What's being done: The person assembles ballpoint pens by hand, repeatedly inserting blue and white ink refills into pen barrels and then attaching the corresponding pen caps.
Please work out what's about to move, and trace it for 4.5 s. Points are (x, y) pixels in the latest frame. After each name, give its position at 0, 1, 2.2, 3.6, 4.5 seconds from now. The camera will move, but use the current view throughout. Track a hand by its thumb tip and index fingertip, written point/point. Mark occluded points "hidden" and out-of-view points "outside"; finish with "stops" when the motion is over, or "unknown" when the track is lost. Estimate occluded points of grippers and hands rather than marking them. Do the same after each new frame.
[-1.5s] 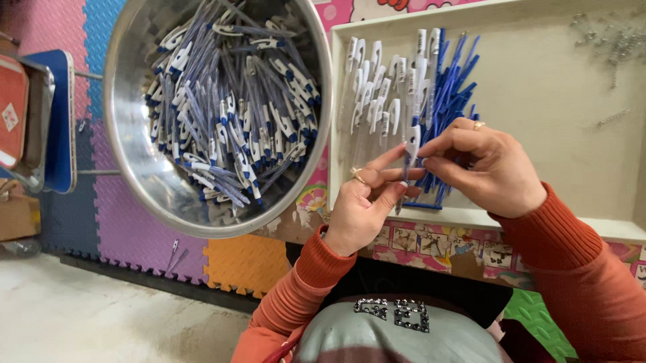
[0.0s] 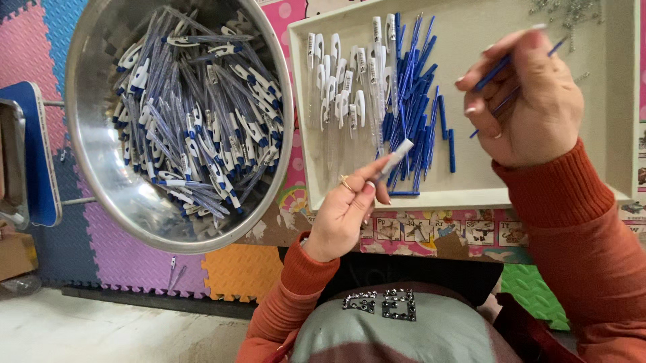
clear pen barrel with white clip: (391, 164) (382, 149) (360, 105) hidden hidden
thin blue ink refill: (518, 89) (451, 104) (491, 82) hidden hidden
blue pen plunger: (492, 73) (433, 103) (483, 88) hidden hidden
left hand: (371, 186)/(387, 156) (367, 160)/(364, 136) (345, 153)/(363, 134) (356, 144)/(333, 113) (340, 150)/(332, 131)
right hand: (518, 44)/(486, 64) (415, 108)/(396, 114) (447, 92)/(433, 91) (528, 39)/(537, 40) unknown

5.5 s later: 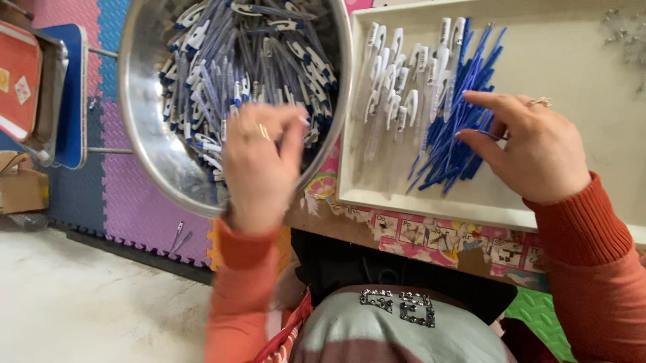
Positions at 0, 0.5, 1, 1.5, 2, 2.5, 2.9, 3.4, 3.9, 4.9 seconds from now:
clear pen barrel with white clip: hidden (293, 113) (419, 130) (427, 142) (432, 144) (427, 144) (437, 152) (436, 139) (443, 135) (446, 129)
thin blue ink refill: hidden hidden hidden hidden hidden hidden (493, 129) (505, 125) (517, 122) (574, 106)
blue pen plunger: hidden hidden (428, 94) (441, 99) (448, 108) (431, 102) (462, 129) (540, 103) (506, 115) (551, 100)
left hand: (303, 124)/(302, 121) (297, 111)/(300, 98) (416, 152)/(420, 109) (421, 159)/(425, 124) (428, 164)/(431, 129) (430, 165)/(421, 128) (424, 163)/(439, 138) (417, 160)/(427, 136) (436, 145)/(436, 134) (442, 148)/(433, 147)
right hand: (463, 135)/(466, 98) (472, 123)/(481, 96) (463, 138)/(451, 131) (451, 144)/(442, 136) (449, 148)/(440, 141) (444, 142)/(440, 138) (462, 129)/(449, 116) (512, 95)/(490, 105) (478, 114)/(457, 116) (523, 103)/(514, 89)

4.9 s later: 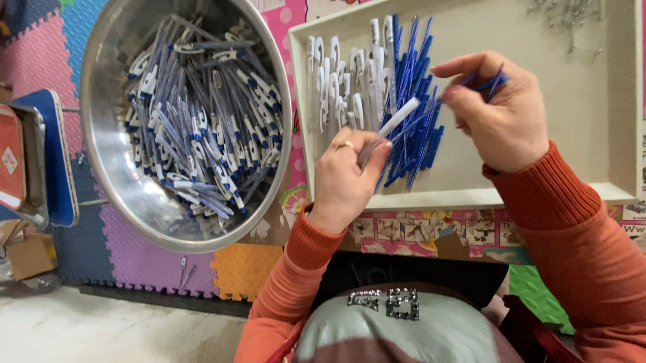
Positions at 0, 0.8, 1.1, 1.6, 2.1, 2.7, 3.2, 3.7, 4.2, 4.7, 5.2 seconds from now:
clear pen barrel with white clip: (388, 127) (364, 119) (345, 93) hidden hidden hidden hidden hidden hidden hidden hidden
clear pen barrel with white clip: hidden hidden hidden hidden hidden (351, 154) (368, 136) (376, 137) (378, 138) (384, 146) (400, 154)
thin blue ink refill: (496, 84) (596, 28) (635, 6) (576, 32) (529, 53) hidden hidden hidden hidden (442, 126) (475, 109)
blue pen plunger: (474, 83) (458, 108) hidden hidden hidden hidden hidden hidden hidden hidden hidden
blue pen plunger: hidden hidden hidden hidden hidden (361, 129) (369, 92) (380, 95) (381, 97) (401, 118) (422, 120)
left hand: (386, 146)/(381, 146) (361, 145)/(367, 129) (349, 126)/(331, 90) (309, 177)/(307, 155) (234, 123)/(241, 116) (338, 164)/(348, 139) (363, 150)/(362, 116) (368, 152)/(371, 117) (372, 155)/(372, 120) (371, 158)/(380, 129) (380, 173)/(400, 148)
right hand: (451, 90)/(440, 78) (423, 113)/(425, 111) (574, 4)/(577, 3) (576, 12)/(571, 10) (492, 58)/(492, 58) (426, 100)/(428, 104) (397, 133)/(391, 125) (398, 137)/(390, 128) (395, 137)/(388, 131) (400, 129)/(392, 113) (434, 97)/(414, 103)

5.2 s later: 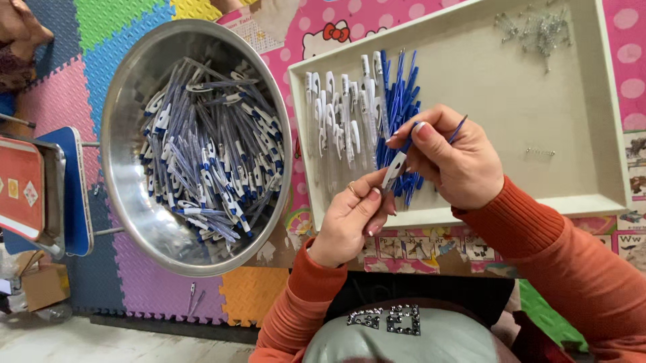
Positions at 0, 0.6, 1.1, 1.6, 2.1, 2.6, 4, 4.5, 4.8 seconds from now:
clear pen barrel with white clip: (392, 175) (384, 179) (382, 184) (376, 189) (376, 163) (366, 157) (349, 190) (355, 192) (385, 197)
thin blue ink refill: (454, 133) (441, 141) (433, 138) (437, 133) (431, 127) (429, 132) (545, 122) (519, 178) (530, 138)
blue pen plunger: (408, 144) (400, 146) (398, 143) (398, 145) (411, 144) (413, 135) (424, 165) stops
left hand: (374, 194)/(391, 170) (370, 198)/(384, 176) (369, 199)/(383, 178) (363, 202)/(376, 181) (363, 176)/(371, 167) (346, 171)/(363, 162) (346, 201)/(344, 201) (354, 205)/(356, 207) (385, 211)/(386, 214)
right hand: (416, 123)/(400, 130) (398, 137)/(388, 140) (393, 141)/(392, 144) (400, 135)/(392, 139) (408, 130)/(397, 141) (398, 145)/(391, 143) (493, 129)/(491, 113) (495, 199)/(503, 195) (391, 216)/(395, 215)

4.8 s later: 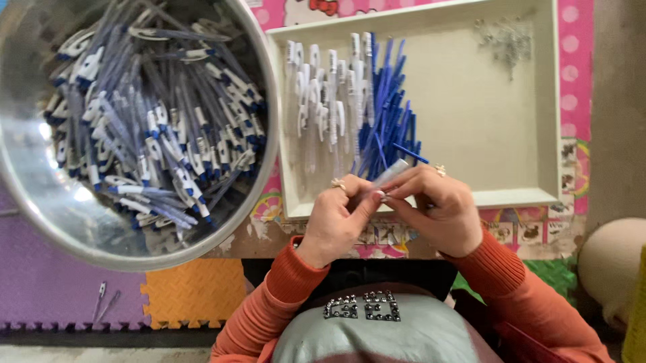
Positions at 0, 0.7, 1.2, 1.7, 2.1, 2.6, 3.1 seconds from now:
thin blue ink refill: (503, 135) (525, 59) (540, 51) (486, 83) hidden hidden hidden
left hand: (382, 194)/(381, 198) (308, 104)/(281, 56) (336, 105)/(310, 68) (348, 122)/(318, 76) (378, 113)/(370, 65) (355, 106)/(358, 63) (359, 108)/(359, 60)
right hand: (386, 200)/(392, 199) (508, 61)/(526, 60) (524, 50)/(526, 46) (462, 84)/(460, 78) (388, 124)/(371, 96) (392, 129)/(371, 103) (388, 130)/(368, 97)

